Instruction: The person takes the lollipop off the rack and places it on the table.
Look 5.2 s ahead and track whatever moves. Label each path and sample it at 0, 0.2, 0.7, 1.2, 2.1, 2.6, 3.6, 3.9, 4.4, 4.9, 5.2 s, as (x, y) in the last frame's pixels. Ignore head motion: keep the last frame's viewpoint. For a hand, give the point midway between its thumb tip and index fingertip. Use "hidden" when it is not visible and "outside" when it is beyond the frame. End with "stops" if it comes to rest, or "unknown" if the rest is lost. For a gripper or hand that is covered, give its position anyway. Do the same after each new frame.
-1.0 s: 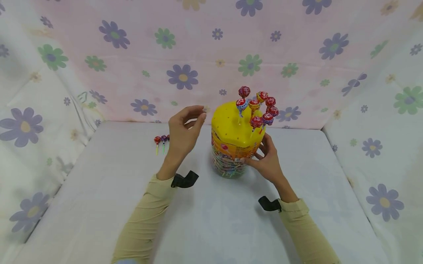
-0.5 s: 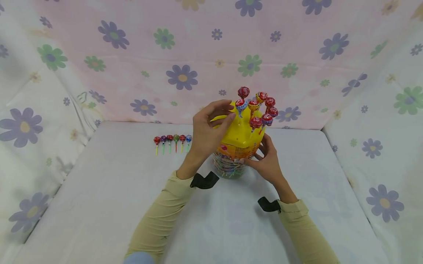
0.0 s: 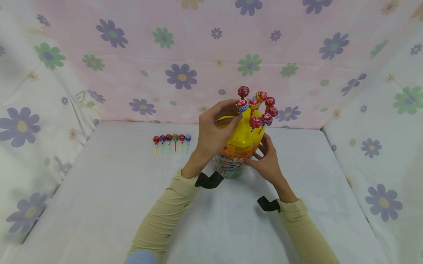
blue lollipop with yellow stick: (243, 106) (242, 105) (228, 106) (197, 115) (151, 140) (148, 141) stops
left hand: (235, 110) (235, 109) (222, 109) (192, 119) (146, 143) (143, 144) (144, 138) (170, 121) (218, 106) (238, 97) (239, 95)

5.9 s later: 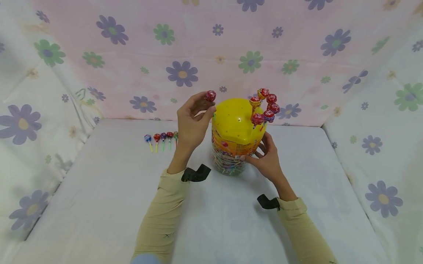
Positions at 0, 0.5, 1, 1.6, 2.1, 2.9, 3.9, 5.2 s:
dark red lollipop with green stick: (210, 96) (186, 128) (184, 145) stops
red lollipop with yellow stick: (257, 120) (257, 120) (257, 120) (257, 120) (257, 120) (259, 120) (197, 123) (178, 146)
left hand: (207, 101) (182, 130) (180, 147) (182, 136) (211, 119) (253, 123) (194, 124) (174, 147)

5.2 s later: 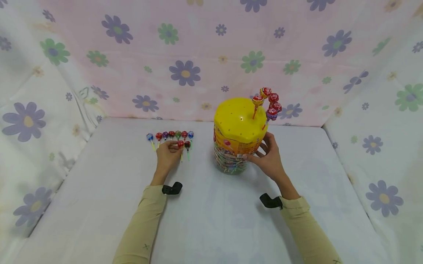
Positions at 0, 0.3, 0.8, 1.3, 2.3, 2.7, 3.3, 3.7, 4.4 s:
orange lollipop with red stick: (257, 100) (257, 100) (257, 100) (257, 100) (259, 101) (261, 99) (240, 102) (203, 110) (175, 139)
left hand: (176, 146) (176, 147) (174, 143) (200, 118) (254, 105) (256, 102) (233, 106) (200, 112) (171, 140)

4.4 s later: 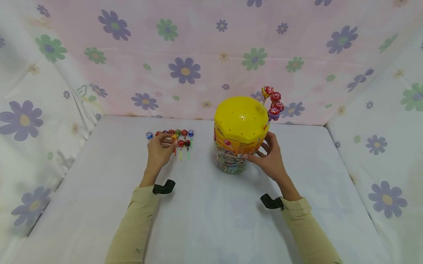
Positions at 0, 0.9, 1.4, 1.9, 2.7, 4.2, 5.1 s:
purple lollipop with red stick: (274, 114) (274, 114) (274, 114) (274, 114) (274, 114) (184, 135) (167, 145)
left hand: (170, 139) (168, 144) (183, 130) (223, 114) (269, 116) (181, 135) (162, 146)

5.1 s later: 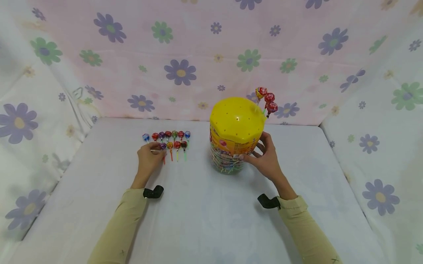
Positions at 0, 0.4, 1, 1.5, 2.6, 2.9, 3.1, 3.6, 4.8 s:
yellow and red lollipop: (261, 92) (261, 92) (261, 92) (261, 92) (263, 94) (262, 95) (263, 94) (237, 89) (157, 143)
left hand: (158, 147) (159, 146) (165, 138) (189, 117) (258, 97) (260, 96) (260, 95) (235, 92) (152, 145)

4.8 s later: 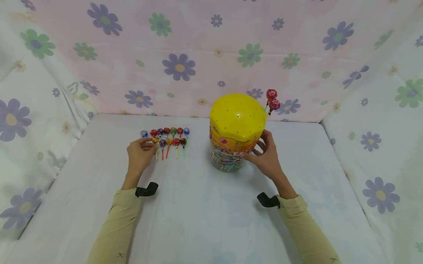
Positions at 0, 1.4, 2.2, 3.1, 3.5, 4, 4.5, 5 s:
crimson lollipop with yellow stick: (274, 105) (274, 105) (274, 105) (279, 99) (250, 110) (179, 118) (147, 143) (148, 143)
left hand: (150, 142) (174, 127) (262, 105) (273, 101) (246, 112) (176, 120) (143, 142) (143, 143)

